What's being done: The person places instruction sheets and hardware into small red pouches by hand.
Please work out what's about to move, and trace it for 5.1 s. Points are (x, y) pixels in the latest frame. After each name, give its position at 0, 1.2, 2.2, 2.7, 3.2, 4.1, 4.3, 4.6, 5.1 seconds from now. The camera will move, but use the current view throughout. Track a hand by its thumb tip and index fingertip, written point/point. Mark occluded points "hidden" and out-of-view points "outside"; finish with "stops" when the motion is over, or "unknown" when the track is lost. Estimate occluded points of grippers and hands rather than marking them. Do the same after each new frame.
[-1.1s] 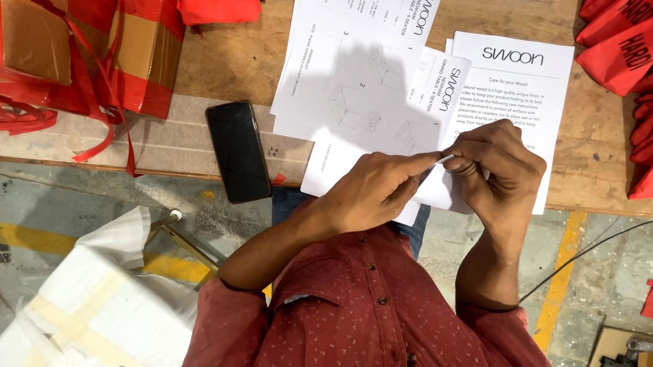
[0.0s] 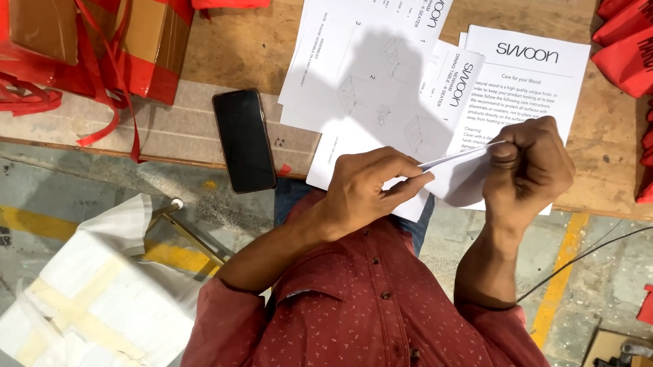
folded white instruction sheet: (459, 175) (431, 186) (443, 171) (440, 170) (435, 191) (442, 209) (446, 207) (442, 205) (438, 190)
red HARDWARE zip pouch: hidden hidden hidden hidden (459, 23) (369, 87) (370, 88) (367, 88) (374, 91)
left hand: (424, 180)/(415, 176) (427, 177)/(430, 166) (410, 182)/(412, 176) (403, 180)/(407, 172) (400, 203)/(405, 192) (395, 219)/(397, 215) (399, 220)/(398, 214) (398, 217)/(397, 210) (394, 212)/(398, 204)
right hand: (493, 131)/(496, 151) (452, 168)/(435, 156) unknown

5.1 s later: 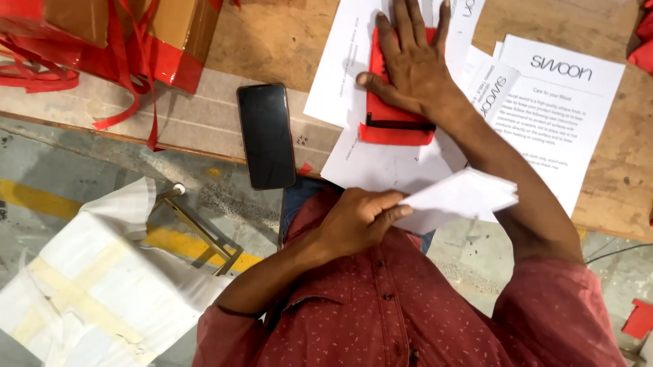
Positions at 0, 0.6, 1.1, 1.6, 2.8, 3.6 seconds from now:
folded white instruction sheet: (458, 198) (481, 117) (502, 153) (478, 169) (454, 152) (443, 153)
red HARDWARE zip pouch: (400, 87) (408, 74) (441, 71) (441, 77) (442, 79) (432, 80)
left hand: (409, 215)/(413, 207) (432, 152)/(433, 151) (421, 106)/(432, 98) (456, 111)/(443, 110) (462, 112)/(468, 104) (433, 122)/(445, 110)
right hand: (358, 76)/(388, 15) (471, 150)/(465, 149) (498, 181)/(495, 177) (483, 194)/(477, 190) (470, 153)/(449, 162) (455, 172)/(449, 163)

